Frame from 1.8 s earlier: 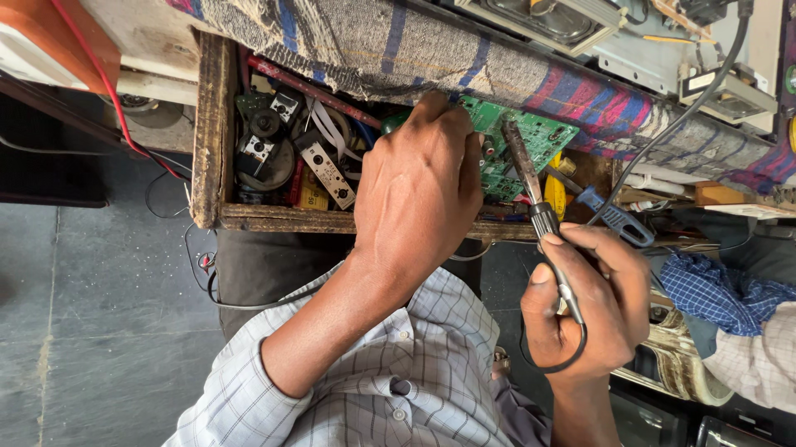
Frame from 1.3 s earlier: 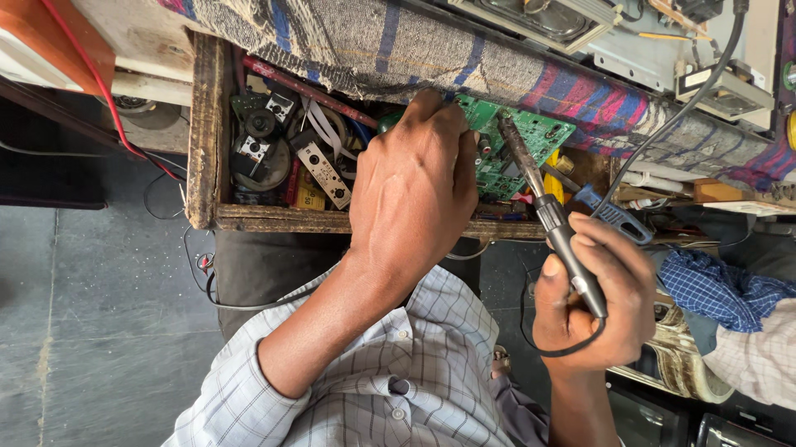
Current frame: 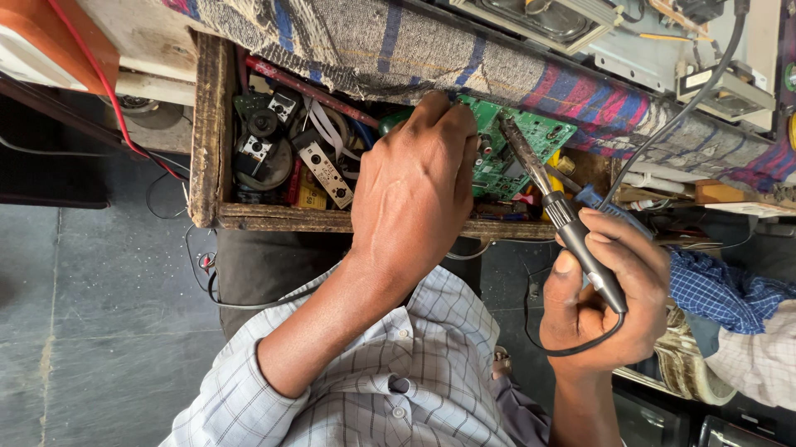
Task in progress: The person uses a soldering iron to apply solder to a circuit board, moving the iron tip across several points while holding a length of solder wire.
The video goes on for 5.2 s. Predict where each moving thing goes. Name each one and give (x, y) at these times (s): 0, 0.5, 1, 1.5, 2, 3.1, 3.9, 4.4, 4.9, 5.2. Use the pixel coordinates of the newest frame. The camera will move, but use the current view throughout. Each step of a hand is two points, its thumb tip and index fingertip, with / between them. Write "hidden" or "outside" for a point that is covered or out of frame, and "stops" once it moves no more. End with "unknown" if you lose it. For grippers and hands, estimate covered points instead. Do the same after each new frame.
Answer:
black-handled soldering iron: (560, 212) (562, 209) (562, 218) (571, 237) (579, 256) (585, 234) (573, 226) (578, 224) (576, 219) (586, 214)
small grey roll of solder wire: hidden hidden hidden (106, 274) (149, 267) (457, 163) stops
left hand: (470, 138)/(459, 136) (471, 138)/(461, 130) (474, 146)/(468, 138) (141, 293)/(135, 281) (183, 237)/(182, 237) (486, 145)/(481, 157) (480, 143)/(476, 151) (475, 141)/(470, 147) (469, 144)/(461, 156) (465, 149)/(461, 157)

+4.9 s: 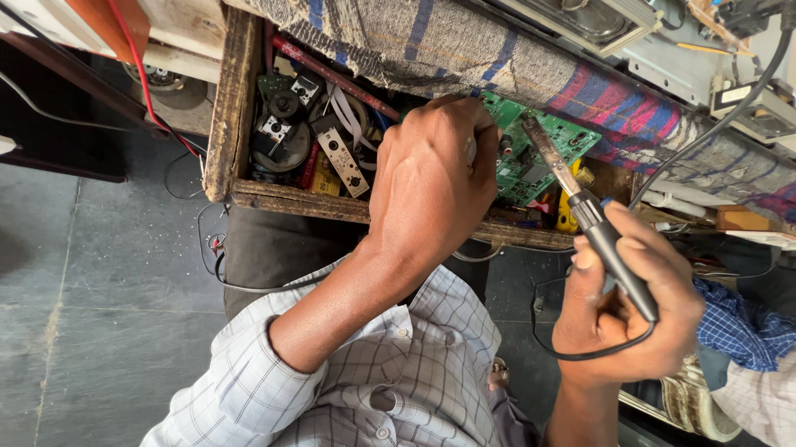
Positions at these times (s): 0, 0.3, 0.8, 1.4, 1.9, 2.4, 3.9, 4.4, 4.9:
black-handled soldering iron: (590, 215) (600, 211) (605, 211) (601, 207) (602, 211) (602, 211) (592, 228) (622, 253) (654, 279)
small grey roll of solder wire: (470, 150) (470, 153) (469, 153) (471, 155) (473, 156) (472, 157) (441, 169) (416, 203) (391, 238)
left hand: (485, 130)/(476, 143) (480, 135)/(475, 143) (484, 134)/(478, 142) (482, 137)/(480, 143) (487, 139)/(482, 143) (490, 136)/(484, 142) (474, 157)/(475, 153) (134, 296)/(129, 288) (436, 216)/(428, 212)
right hand: (596, 251)/(641, 249) (612, 242)/(662, 243) (617, 240)/(661, 239) (611, 238)/(650, 230) (613, 244)/(653, 237) (614, 244)/(654, 236) (599, 259)/(635, 248) (557, 251)/(576, 241) (663, 318)/(671, 304)

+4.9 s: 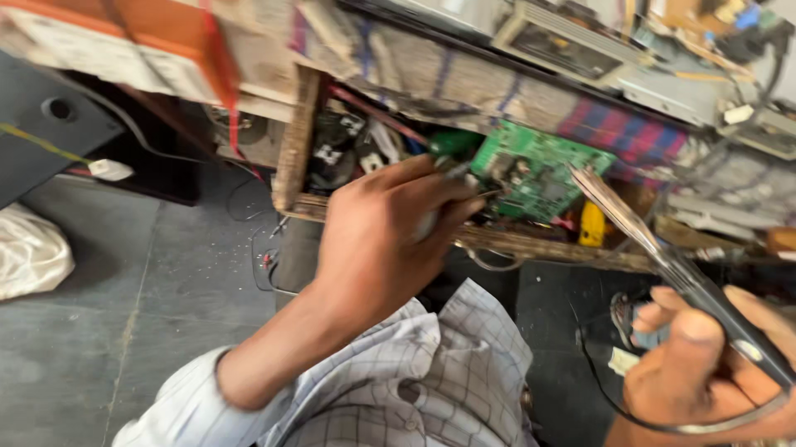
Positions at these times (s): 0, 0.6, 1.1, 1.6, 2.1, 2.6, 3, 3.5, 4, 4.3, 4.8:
black-handled soldering iron: (678, 271) (633, 236) (628, 228) (612, 220) (629, 210) (638, 201) (628, 204) stops
small grey roll of solder wire: (427, 223) (504, 150) (501, 150) (503, 156) stops
left hand: (466, 205)/(459, 201) (542, 136)/(527, 141) (539, 137)/(527, 144) (536, 142)/(526, 148) (526, 143)/(516, 149) (519, 145)/(506, 146) (515, 143)/(502, 149) (514, 145)/(504, 149) (514, 143)/(507, 149) stops
right hand: (686, 306)/(698, 296) (644, 269)/(680, 260) (636, 261)/(676, 252) (618, 256)/(658, 248) (635, 236)/(682, 229) (644, 229)/(687, 223) (640, 233)/(679, 226) (638, 234)/(678, 229) stops

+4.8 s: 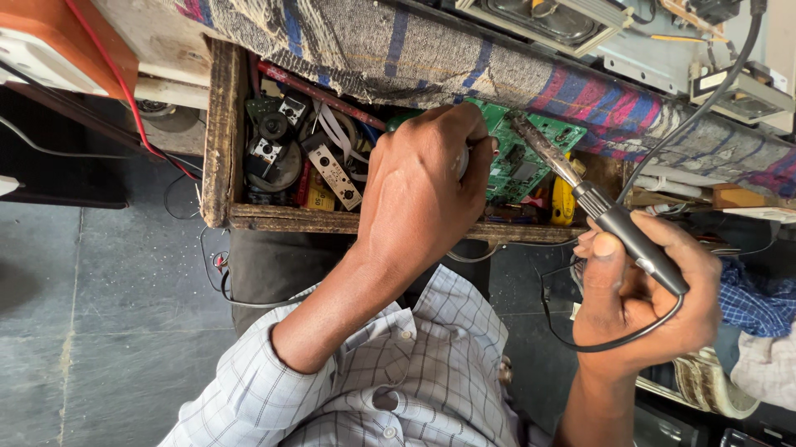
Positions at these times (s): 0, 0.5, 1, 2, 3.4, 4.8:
black-handled soldering iron: (596, 204) (594, 206) (598, 202) (597, 207) (493, 266) (607, 232)
small grey roll of solder wire: (461, 161) (458, 161) (458, 161) (458, 161) hidden (478, 161)
left hand: (481, 141)/(471, 151) (480, 142)/(471, 150) (483, 138)/(472, 144) (485, 138)/(472, 142) (102, 300)/(100, 301) (527, 142)/(515, 148)
right hand: (609, 239)/(645, 225) (609, 238)/(643, 224) (611, 237)/(647, 225) (611, 237)/(645, 224) (469, 261)/(486, 238) (616, 266)/(647, 253)

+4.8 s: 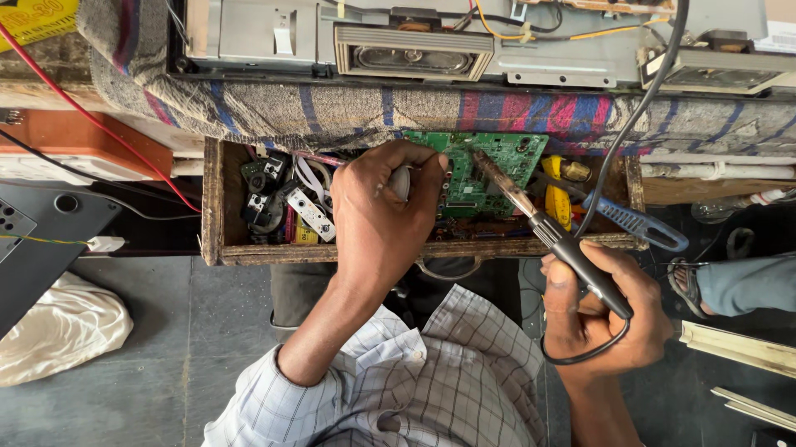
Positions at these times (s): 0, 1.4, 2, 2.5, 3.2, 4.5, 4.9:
black-handled soldering iron: (550, 231) (531, 216) (535, 209) (530, 210) (533, 211) stops
left hand: (440, 158)/(434, 165) (435, 170)/(427, 175) (426, 168)/(421, 173) (424, 171)/(422, 175) (424, 171)/(420, 174) (422, 172)/(419, 172) (422, 166)/(415, 169)
right hand: (561, 265)/(597, 248) (536, 245)/(583, 230) (544, 238)/(585, 225) stops

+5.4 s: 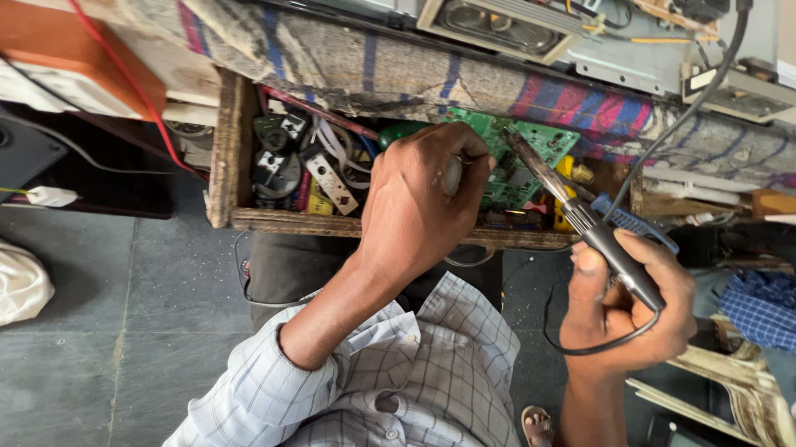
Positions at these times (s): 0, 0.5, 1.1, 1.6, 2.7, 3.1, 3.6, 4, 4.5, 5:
black-handled soldering iron: (582, 220) (480, 283) (531, 268) (645, 260) (570, 222) (562, 222) (570, 217) (575, 204) (567, 213) (574, 203)
small grey roll of solder wire: (451, 176) (92, 327) (29, 295) (436, 162) (449, 152) (447, 162) (450, 172) (444, 170) stops
left hand: (481, 163)/(475, 163) (155, 307)/(160, 299) (75, 262)/(68, 269) (491, 144)/(487, 132) (495, 134)/(485, 137) (491, 144)/(484, 143) (480, 152)/(478, 148) (466, 147)/(464, 149) stops
right hand: (592, 248)/(632, 239) (475, 322)/(493, 288) (528, 291)/(560, 268) (668, 298)/(702, 286) (573, 255)/(617, 242) (563, 254)/(605, 239) (574, 252)/(619, 239) (588, 236)/(629, 226) (572, 253)/(618, 241) (582, 243)/(626, 231)

